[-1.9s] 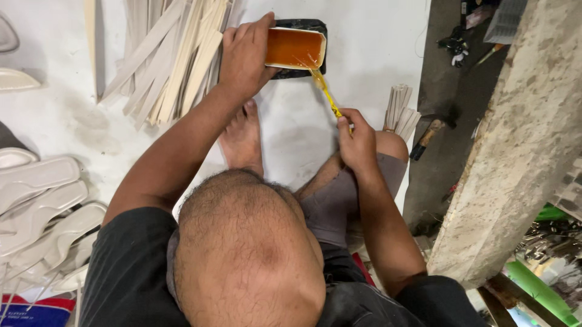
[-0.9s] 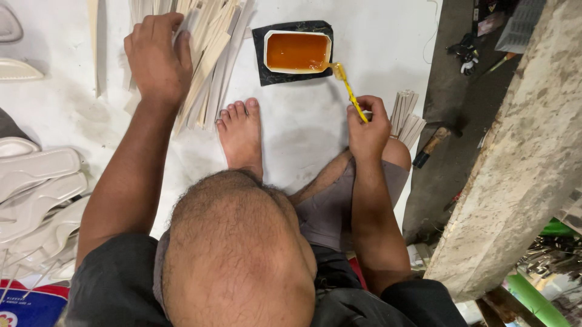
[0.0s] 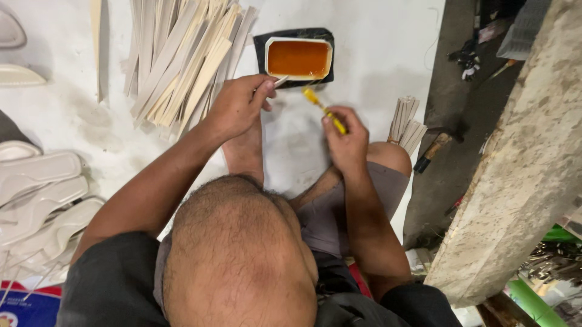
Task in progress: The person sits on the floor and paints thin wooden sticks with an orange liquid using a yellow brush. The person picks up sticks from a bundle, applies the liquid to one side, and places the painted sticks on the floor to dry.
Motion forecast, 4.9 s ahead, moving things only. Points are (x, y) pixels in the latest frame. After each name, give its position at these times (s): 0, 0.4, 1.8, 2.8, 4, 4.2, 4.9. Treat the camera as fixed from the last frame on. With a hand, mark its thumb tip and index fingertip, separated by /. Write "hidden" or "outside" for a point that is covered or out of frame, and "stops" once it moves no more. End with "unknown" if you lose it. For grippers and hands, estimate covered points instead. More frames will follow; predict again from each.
yellow brush: (325, 110) (318, 103) (327, 105) (338, 91) (411, 3) (386, 15) (318, 83)
thin cream strip: (271, 87) (266, 116) (219, 48) (249, 53) (382, 5) outside outside
left hand: (272, 85)/(275, 81) (286, 95)/(291, 90) (265, 75)/(255, 61) (287, 92)/(278, 74) (203, 39)/(182, 30) (201, 34)/(182, 29) (264, 79)/(273, 73)
right hand: (325, 118)/(328, 110) (321, 110)/(325, 101) (330, 114)/(331, 106) (330, 102)/(338, 93) (392, 14)/(403, 8) (383, 39)/(391, 31) (322, 98)/(326, 89)

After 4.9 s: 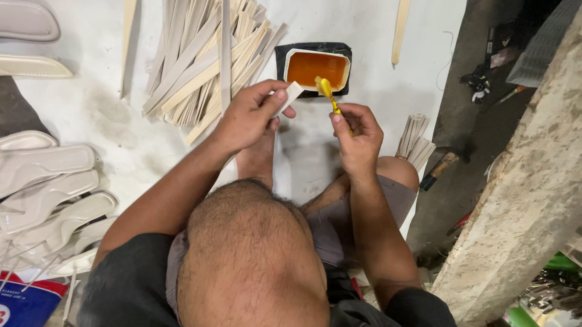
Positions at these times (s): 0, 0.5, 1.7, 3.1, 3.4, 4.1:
yellow brush: (333, 103) (327, 111) (333, 112) (358, 106) (424, 35) (417, 22)
white tub of orange liquid: (316, 70) (316, 70) (316, 70) (316, 70) (311, 87) (308, 111)
black pad: (313, 69) (313, 69) (313, 69) (313, 69) (314, 85) (305, 109)
thin cream strip: (273, 111) (285, 106) (262, 79) (332, 78) (397, 50) (392, 38)
left hand: (284, 94)/(292, 89) (292, 108)/(294, 107) (306, 123)/(307, 111) (323, 150)/(320, 118) (284, 108)/(296, 49) (251, 85)/(242, 59)
right hand: (336, 117)/(340, 109) (332, 117)/(335, 110) (310, 129)/(311, 127) (332, 118)/(334, 111) (401, 46)/(405, 41) (398, 24)/(410, 17)

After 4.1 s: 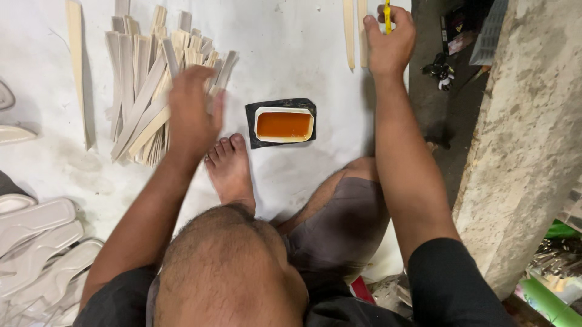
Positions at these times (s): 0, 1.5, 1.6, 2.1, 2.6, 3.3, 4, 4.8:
yellow brush: (387, 14) (290, 98) (295, 105) (290, 134) (301, 110) (282, 124) (317, 59) (338, 33)
thin cream strip: hidden (238, 121) (232, 128) (221, 94) (169, 72) (175, 80) (293, 49) (331, 28)
left hand: (224, 92)/(211, 67) (257, 102)/(263, 93) (250, 97)/(259, 89) (218, 62)/(219, 49) (258, 99)/(255, 93) (253, 91)/(252, 89) (242, 108)/(227, 74) (179, 88)/(165, 70)
right hand: (369, 17)/(381, 9) (302, 110)/(301, 100) (306, 113)/(304, 104) (278, 147)/(280, 134) (305, 121)/(309, 112) (294, 131)/(295, 126) (303, 76)/(306, 72) (329, 39)/(342, 31)

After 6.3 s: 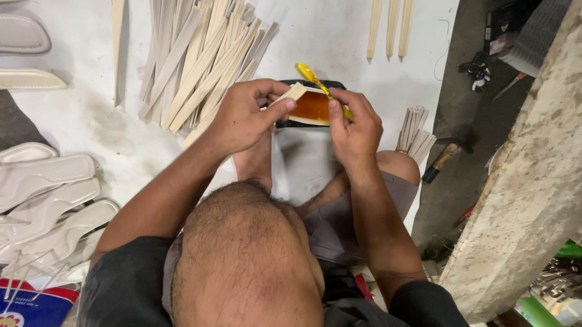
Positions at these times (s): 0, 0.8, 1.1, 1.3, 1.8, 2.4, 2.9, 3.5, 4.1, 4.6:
yellow brush: (326, 90) (327, 107) (326, 101) (313, 113) (315, 105) (370, 22) (351, 77) (339, 135) (337, 115) (315, 132)
thin cream strip: (276, 105) (207, 58) (214, 65) (212, 65) (291, 75) (362, 35) (369, 36) stops
thin cream strip: hidden hidden hidden hidden hidden hidden (208, 57) (270, 93) (281, 108) (264, 71)
left hand: (291, 99)/(292, 90) (278, 79)/(270, 70) (283, 84)/(273, 77) (279, 80)/(271, 76) (304, 141)/(287, 68) (236, 66)/(232, 44) (210, 34)/(203, 32) (282, 86)/(285, 81) (299, 97)/(301, 94) (265, 44)/(265, 32)
right hand: (328, 105)/(330, 95) (334, 115)/(336, 106) (333, 112)/(335, 104) (325, 120)/(325, 115) (303, 123)/(306, 113) (358, 31)/(365, 31) (359, 90)/(361, 82) (346, 144)/(345, 136) (345, 124)/(347, 116) (310, 142)/(316, 129)

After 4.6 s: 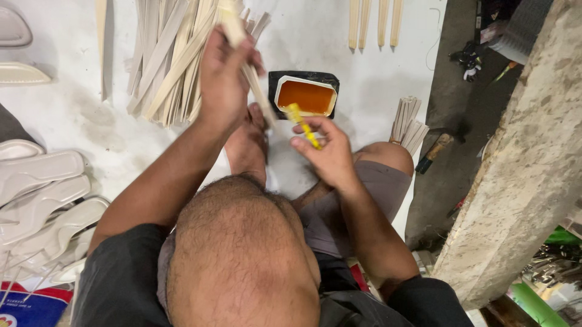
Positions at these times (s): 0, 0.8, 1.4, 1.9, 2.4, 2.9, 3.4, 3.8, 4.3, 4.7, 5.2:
yellow brush: (304, 126) (328, 100) (325, 107) (406, 42) (422, 16) (340, 93) (332, 133) (317, 98) (315, 91) (313, 133) (321, 109)
thin cream strip: (247, 65) (211, 55) (263, 67) (382, 43) (401, 29) (399, 23) stops
thin cream strip: hidden hidden hidden hidden hidden hidden (223, 52) (262, 103) (263, 102) (246, 70) (188, 48)
left hand: (248, 39)/(248, 26) (283, 82)/(278, 78) (297, 119)/(283, 75) (231, 67)/(224, 41) (214, 63)/(207, 45) (243, 52)/(235, 29) (227, 49)/(227, 30) (284, 101)/(286, 93) (280, 97)/(285, 89) (227, 32)/(226, 21) (273, 80)/(261, 70)
right hand: (299, 137)/(304, 123) (333, 114)/(335, 104) (321, 118)/(325, 107) (382, 55)/(384, 50) (404, 14)/(408, 15) (347, 102)/(347, 91) (339, 136)/(338, 127) (322, 109)/(323, 96) (323, 104)/(326, 93) (301, 137)/(304, 127) (326, 115)/(328, 107)

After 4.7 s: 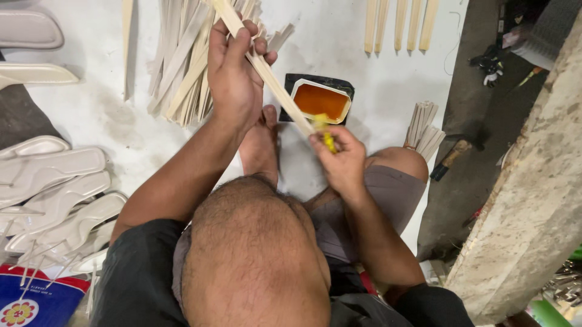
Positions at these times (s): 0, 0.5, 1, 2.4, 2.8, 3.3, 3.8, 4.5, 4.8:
yellow brush: (326, 134) (335, 109) (321, 111) (395, 16) (330, 108) (338, 116) (337, 107) (319, 121) (348, 103)
thin cream strip: (264, 70) (205, 48) (212, 52) (376, 27) (400, 13) stops
thin cream strip: hidden hidden hidden hidden (249, 67) (275, 107) (278, 107) (265, 83) (266, 65)
left hand: (242, 30)/(241, 19) (287, 79)/(275, 69) (289, 77)/(279, 71) (246, 91)/(241, 82) (246, 66)/(244, 61) (295, 99)/(289, 78) (298, 94)/(289, 72) (239, 37)/(238, 29) (307, 111)/(312, 95)
right hand: (313, 137)/(316, 127) (340, 115)/(342, 108) (334, 123)/(335, 115) (383, 28)/(396, 5) (342, 118)/(336, 107) (343, 125)/(343, 113) (339, 116)/(341, 105) (308, 140)/(311, 124) (319, 116)/(325, 108)

